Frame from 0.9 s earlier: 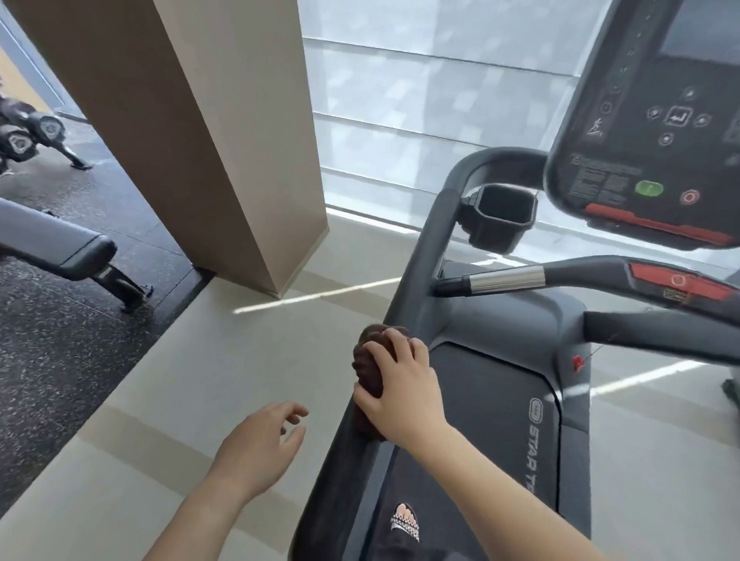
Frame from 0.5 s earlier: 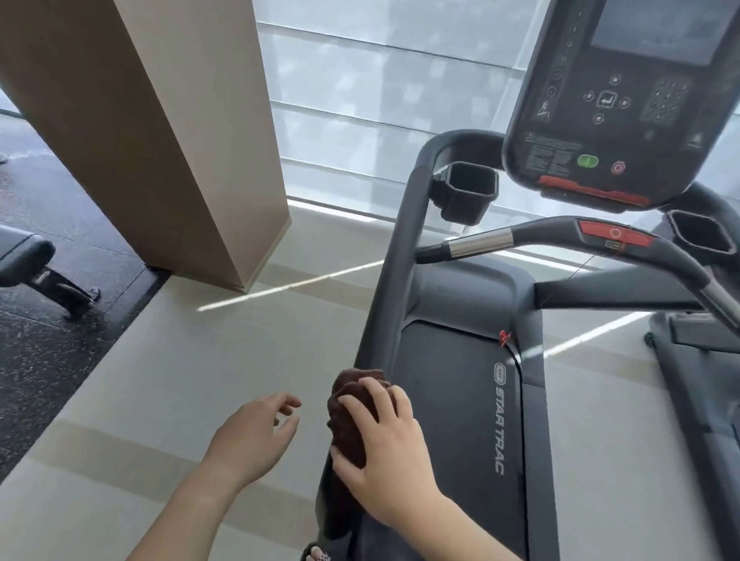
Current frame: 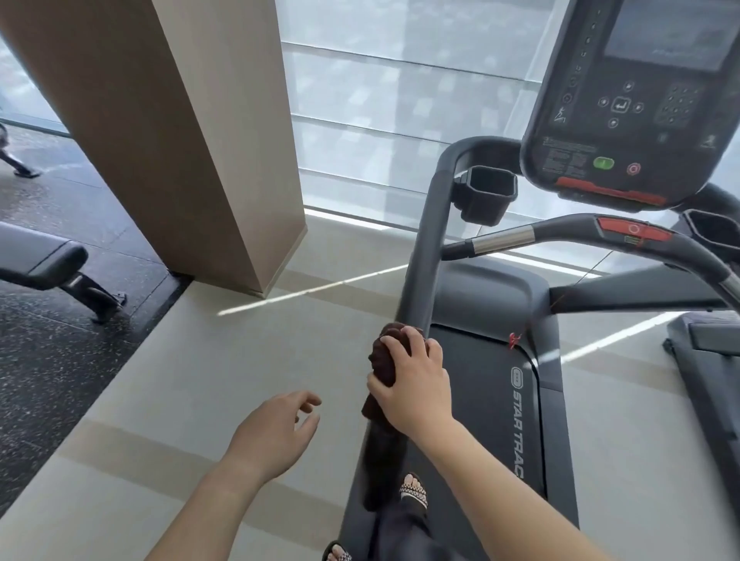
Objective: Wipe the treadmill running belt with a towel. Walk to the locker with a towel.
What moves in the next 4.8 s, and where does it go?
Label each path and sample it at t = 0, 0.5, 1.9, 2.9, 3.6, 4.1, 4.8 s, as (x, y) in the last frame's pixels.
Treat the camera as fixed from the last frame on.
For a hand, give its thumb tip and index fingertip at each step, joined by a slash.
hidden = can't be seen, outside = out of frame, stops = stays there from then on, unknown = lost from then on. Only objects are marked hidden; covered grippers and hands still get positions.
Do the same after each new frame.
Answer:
dark brown towel: (387, 368) (385, 415) outside hidden hidden hidden hidden
left hand: (317, 407)/(324, 396) (322, 411)/(329, 400) outside unknown
right hand: (371, 371)/(383, 339) (366, 421)/(376, 380) outside unknown

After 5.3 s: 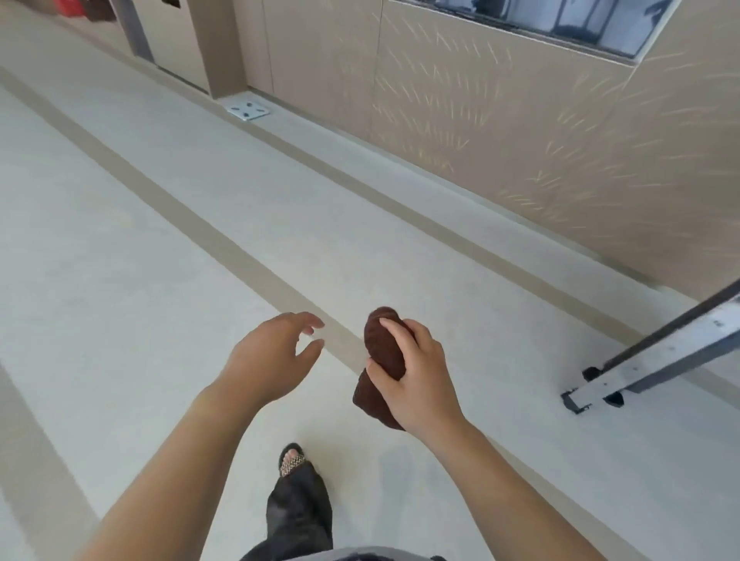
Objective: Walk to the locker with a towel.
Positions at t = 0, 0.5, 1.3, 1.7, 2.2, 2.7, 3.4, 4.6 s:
dark brown towel: (383, 367) (318, 183) (273, 70) (239, 30) (223, 16) outside outside outside
left hand: (320, 337)/(324, 322) (289, 165)/(296, 163) (252, 67)/(253, 67) (221, 26)/(222, 26) (204, 8)/(206, 9) outside outside outside
right hand: (368, 358)/(380, 317) (308, 174)/(322, 157) (267, 64)/(270, 57) (233, 25)/(237, 18) (218, 12)/(222, 6) outside outside outside

